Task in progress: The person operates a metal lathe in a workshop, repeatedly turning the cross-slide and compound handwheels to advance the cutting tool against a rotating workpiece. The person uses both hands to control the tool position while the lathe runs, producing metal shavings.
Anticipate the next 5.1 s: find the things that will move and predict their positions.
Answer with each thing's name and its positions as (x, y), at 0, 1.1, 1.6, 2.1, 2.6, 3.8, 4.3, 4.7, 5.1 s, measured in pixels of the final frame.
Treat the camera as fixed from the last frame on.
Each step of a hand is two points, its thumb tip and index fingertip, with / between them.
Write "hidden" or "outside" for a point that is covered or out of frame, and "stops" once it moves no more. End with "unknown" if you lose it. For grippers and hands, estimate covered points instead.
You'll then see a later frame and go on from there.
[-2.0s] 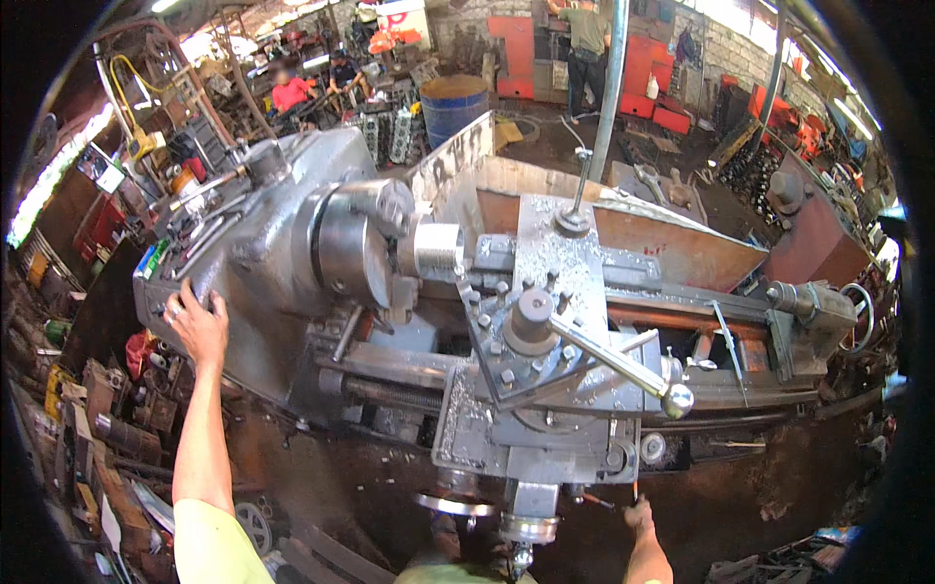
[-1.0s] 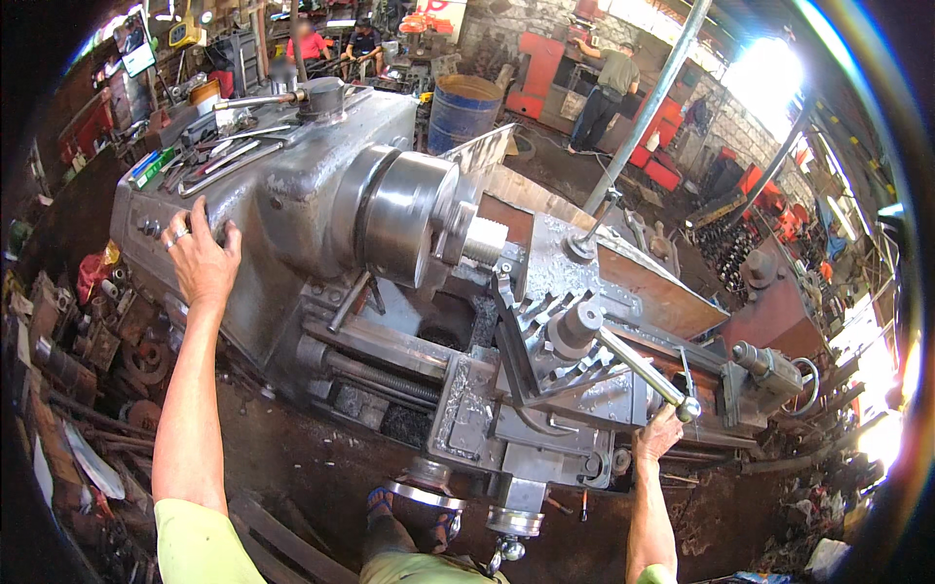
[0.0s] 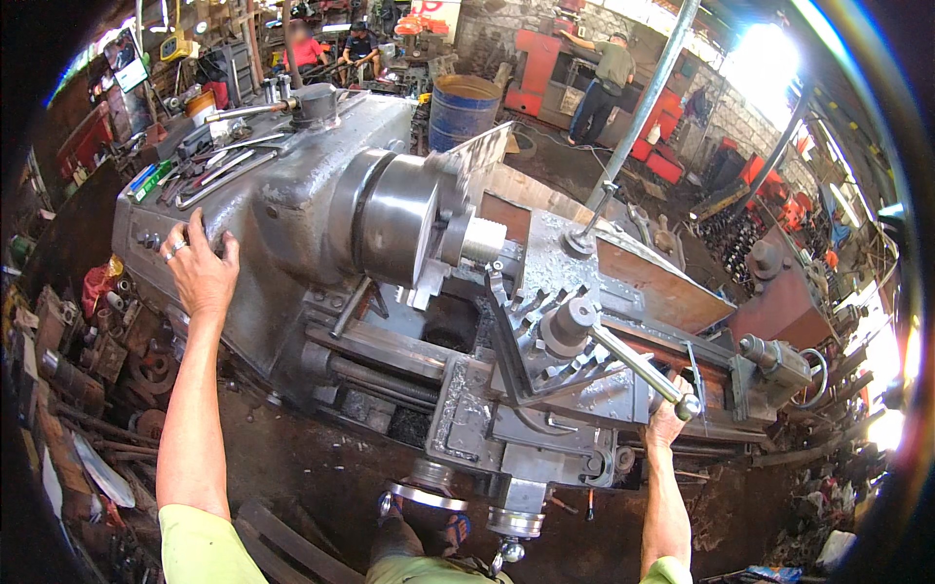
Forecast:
left hand: (221, 233)/(195, 208) (219, 246)/(201, 213) (222, 246)/(205, 214) (223, 245)/(205, 215) (220, 247)/(206, 216) (218, 254)/(205, 222) (248, 326)/(233, 292) (484, 528)/(483, 511) (487, 525)/(495, 517)
right hand: (660, 398)/(680, 375) (499, 573)/(509, 563) (501, 546)/(503, 550) (534, 558)/(532, 556) (496, 557)/(533, 550) (512, 563)/(507, 567) (517, 554)/(555, 537) (507, 548)/(521, 522) (506, 547)/(521, 516)

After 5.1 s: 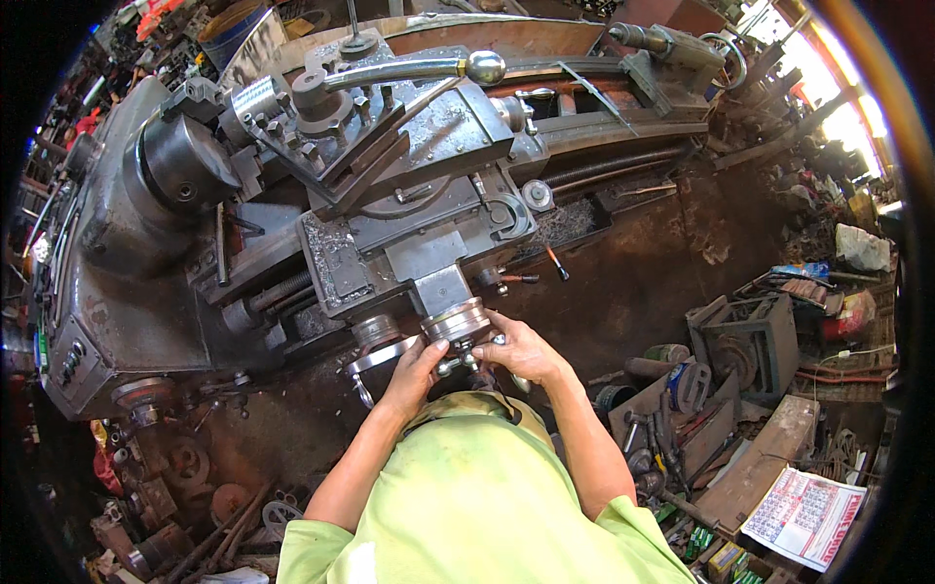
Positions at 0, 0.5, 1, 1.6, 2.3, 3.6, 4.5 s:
orange and black spindle control lever: (557, 263) (557, 263) (557, 263) (557, 263) (557, 263) (565, 209) (579, 232)
left hand: (442, 342)/(451, 330) (447, 339)/(453, 326) (456, 335)/(454, 323) (459, 334)/(453, 327) (420, 345)/(427, 339) (381, 472)/(368, 476) (292, 426)/(285, 420)
right hand: (474, 353)/(473, 313) (477, 351)/(468, 322) (481, 350)/(465, 332) (481, 350)/(462, 334) (504, 317)/(495, 313) (552, 205)/(554, 213) (570, 244)/(588, 227)

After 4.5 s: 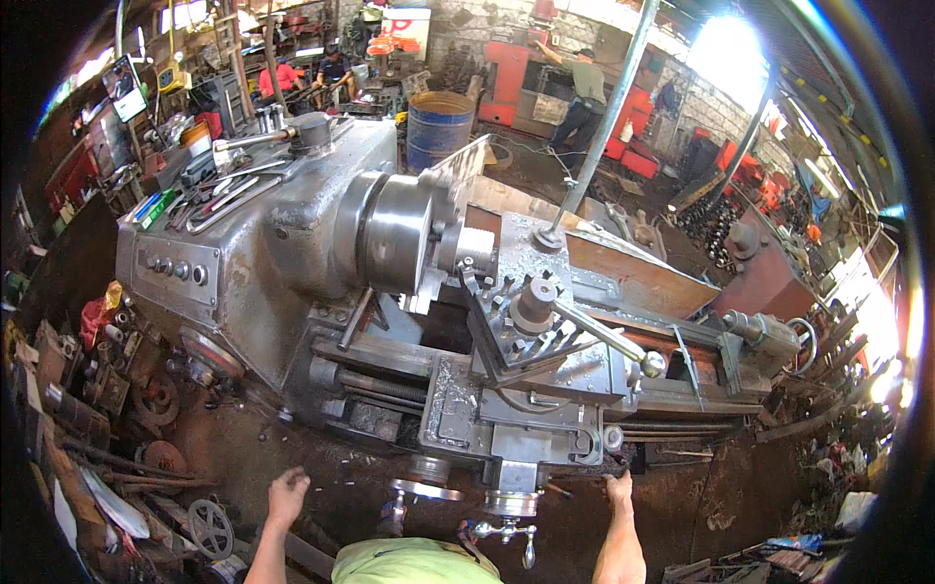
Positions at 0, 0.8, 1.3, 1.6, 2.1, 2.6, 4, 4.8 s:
left hand: (306, 481)/(300, 471) (230, 260)/(213, 233) stops
right hand: (604, 477)/(626, 468) (515, 525)/(540, 508) (507, 519)/(539, 504) (508, 519)/(538, 504) (510, 518)/(538, 504) (511, 518)/(538, 504) (527, 526)/(541, 514) (492, 536)/(506, 542)

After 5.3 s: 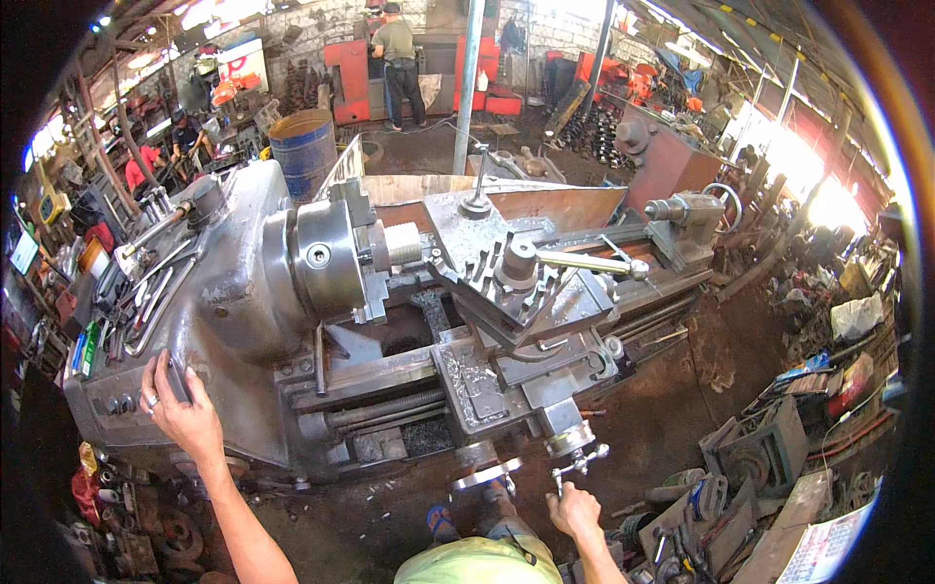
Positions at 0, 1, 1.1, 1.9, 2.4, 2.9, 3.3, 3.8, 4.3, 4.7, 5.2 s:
orange and black spindle control lever: hidden (624, 366) (618, 402) stops
right hand: (551, 497)/(568, 497) (618, 375)/(617, 372) (610, 405)/(613, 400) (608, 290)/(612, 262) (610, 290)/(614, 266) (619, 303)/(610, 273) (627, 364)/(635, 338) (570, 497)/(571, 484) (570, 467)/(555, 481) (591, 467)/(593, 466) (570, 477)/(571, 482)

